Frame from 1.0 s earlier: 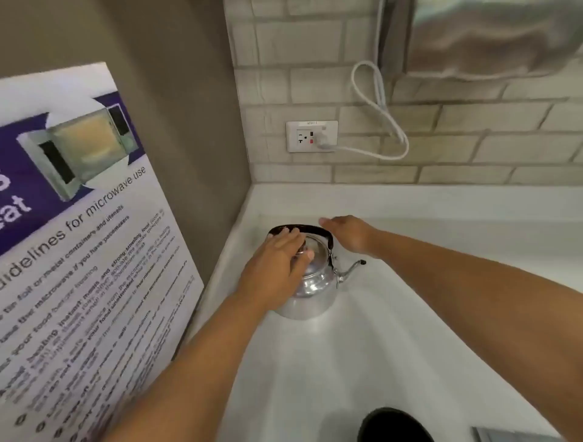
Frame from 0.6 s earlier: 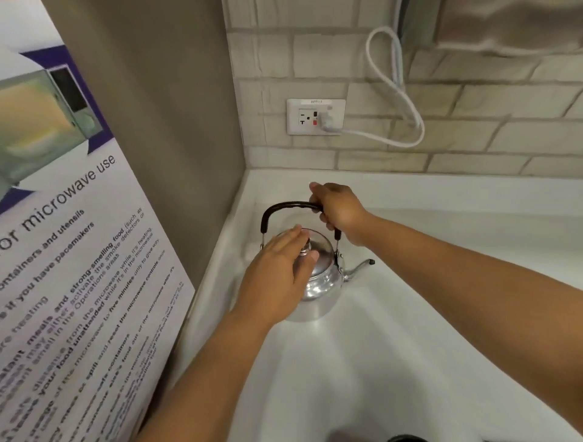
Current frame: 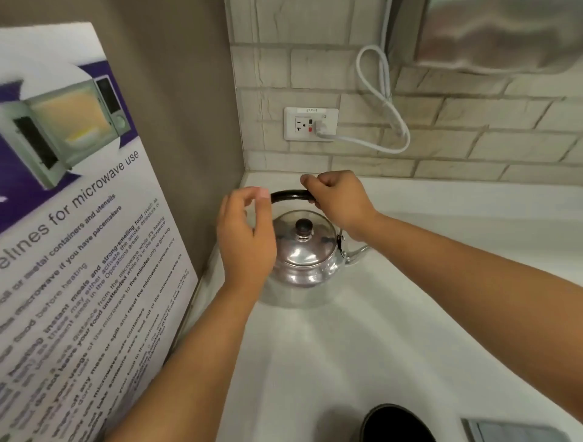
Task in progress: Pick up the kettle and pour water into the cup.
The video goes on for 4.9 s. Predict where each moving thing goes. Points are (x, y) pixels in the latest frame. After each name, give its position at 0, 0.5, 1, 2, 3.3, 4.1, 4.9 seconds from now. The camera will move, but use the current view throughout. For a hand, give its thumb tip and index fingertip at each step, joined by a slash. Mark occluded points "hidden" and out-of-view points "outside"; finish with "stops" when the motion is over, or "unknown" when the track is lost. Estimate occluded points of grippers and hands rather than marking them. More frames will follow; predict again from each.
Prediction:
silver kettle with black handle: (301, 255) (315, 268) (293, 341) (304, 367) (313, 346) (311, 345) (310, 317)
dark brown mug: (396, 428) (396, 428) (396, 428) (393, 366) (397, 372) (401, 377) (402, 376)
left hand: (262, 191)/(267, 196) (276, 161)/(280, 222) (256, 234)/(241, 302) (296, 248)/(271, 331) (392, 209)/(326, 275) (383, 205)/(318, 275) (285, 202)/(273, 256)
right hand: (303, 175)/(324, 200) (328, 158)/(337, 186) (432, 375)/(438, 400) (435, 333)/(452, 375) (434, 334)/(452, 381) (434, 334)/(453, 382) (430, 334)/(438, 372)

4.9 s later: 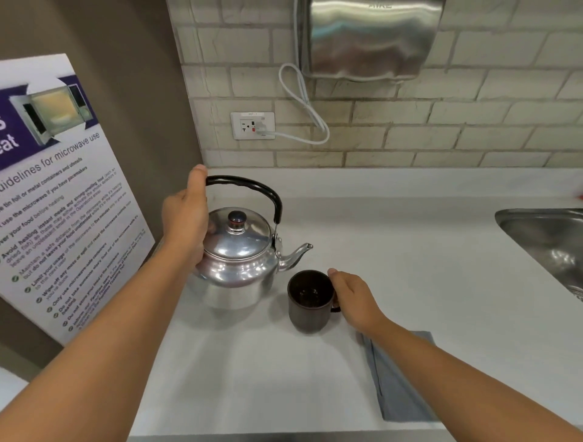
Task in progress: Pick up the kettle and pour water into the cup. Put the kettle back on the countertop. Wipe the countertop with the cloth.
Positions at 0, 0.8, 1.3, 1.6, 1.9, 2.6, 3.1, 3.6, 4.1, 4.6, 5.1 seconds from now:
silver kettle with black handle: (237, 257) (240, 225) (239, 228) (241, 235) (244, 239) stops
folded gray cloth: (404, 380) (404, 380) (404, 380) (404, 380) (404, 380) (404, 380) (402, 310) (375, 258) (356, 387) (249, 325) (250, 308)
left hand: (203, 165)/(196, 203) (215, 174)/(213, 200) (212, 179)/(217, 211) (222, 185)/(221, 205) (227, 194)/(226, 210) (243, 259)/(235, 256) (276, 330)/(260, 303) (277, 330)/(261, 305) (275, 331)/(260, 307) (212, 311)/(218, 298) (261, 320)/(251, 293)
right hand: (330, 268)/(336, 294) (258, 173)/(263, 193) (253, 185)/(263, 201) (256, 186)/(264, 203) (258, 196)/(266, 212) (354, 261)/(350, 264) (378, 312)/(381, 285) (356, 259)/(359, 242) (333, 408)/(337, 361) (216, 349)/(222, 307) (300, 392)/(305, 350)

